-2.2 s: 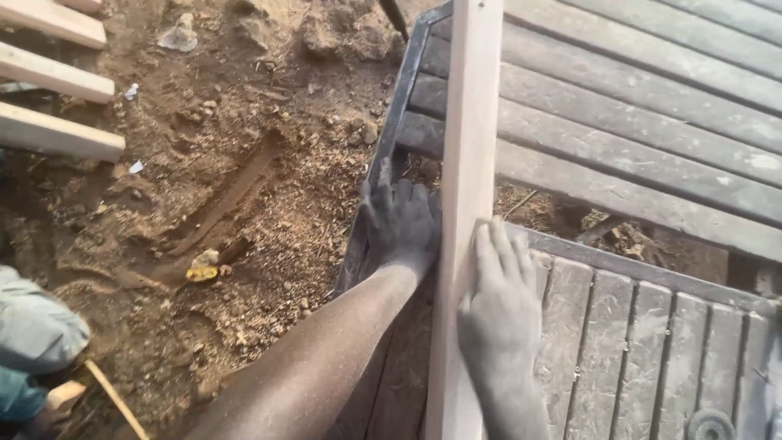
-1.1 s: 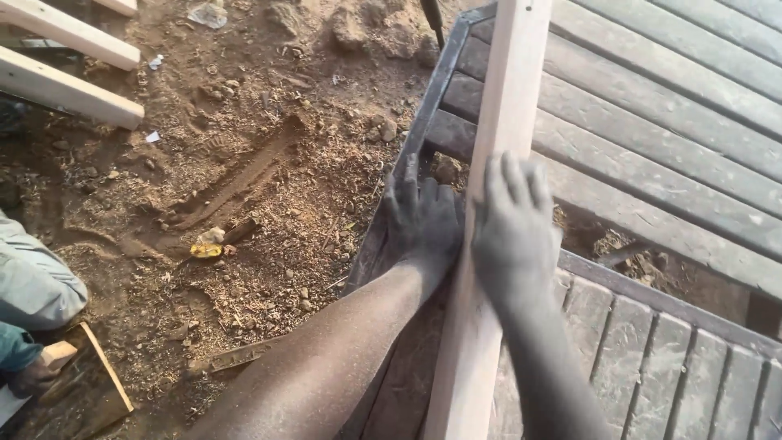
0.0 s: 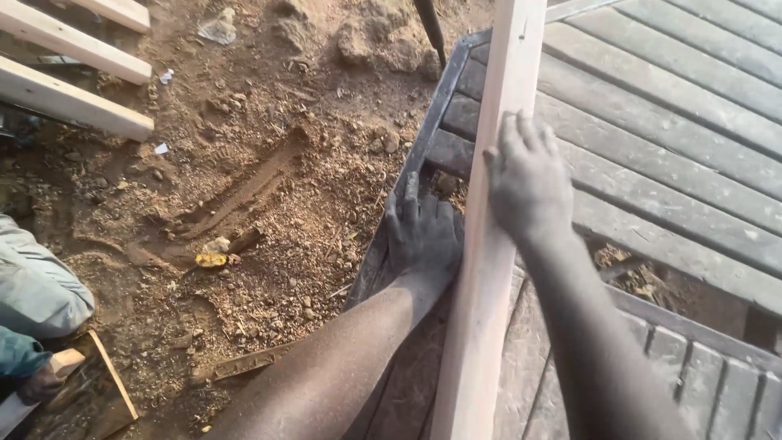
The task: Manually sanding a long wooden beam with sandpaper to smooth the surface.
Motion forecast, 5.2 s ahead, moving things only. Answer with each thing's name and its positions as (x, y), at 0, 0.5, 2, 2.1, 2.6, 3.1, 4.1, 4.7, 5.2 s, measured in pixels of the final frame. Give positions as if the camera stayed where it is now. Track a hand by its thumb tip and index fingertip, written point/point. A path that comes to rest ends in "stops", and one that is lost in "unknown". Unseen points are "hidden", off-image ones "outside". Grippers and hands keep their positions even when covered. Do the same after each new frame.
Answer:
gray sandpaper piece: (517, 125) (520, 109) (502, 358) outside (502, 395) (501, 350) (496, 314) (488, 372) (488, 397)
right hand: (486, 153)/(506, 118) (501, 134)/(512, 103) (470, 409)/(480, 360) outside (466, 433)/(481, 389) (500, 420)/(478, 338) (486, 357)/(471, 303) (483, 426)/(467, 360) (476, 426)/(465, 381)

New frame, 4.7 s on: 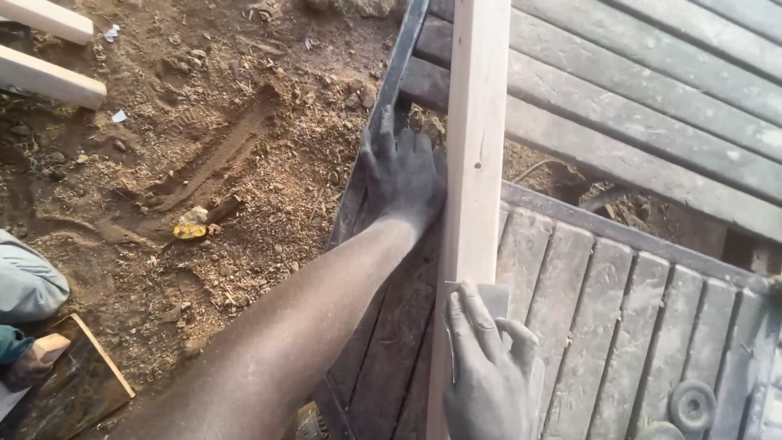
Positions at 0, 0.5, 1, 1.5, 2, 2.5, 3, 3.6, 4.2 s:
gray sandpaper piece: (480, 301) (481, 324) (468, 362) (456, 401) (480, 313) (482, 396) (486, 320) (502, 152) (492, 242)
right hand: (477, 353)/(458, 290) (470, 353)/(457, 310) unknown

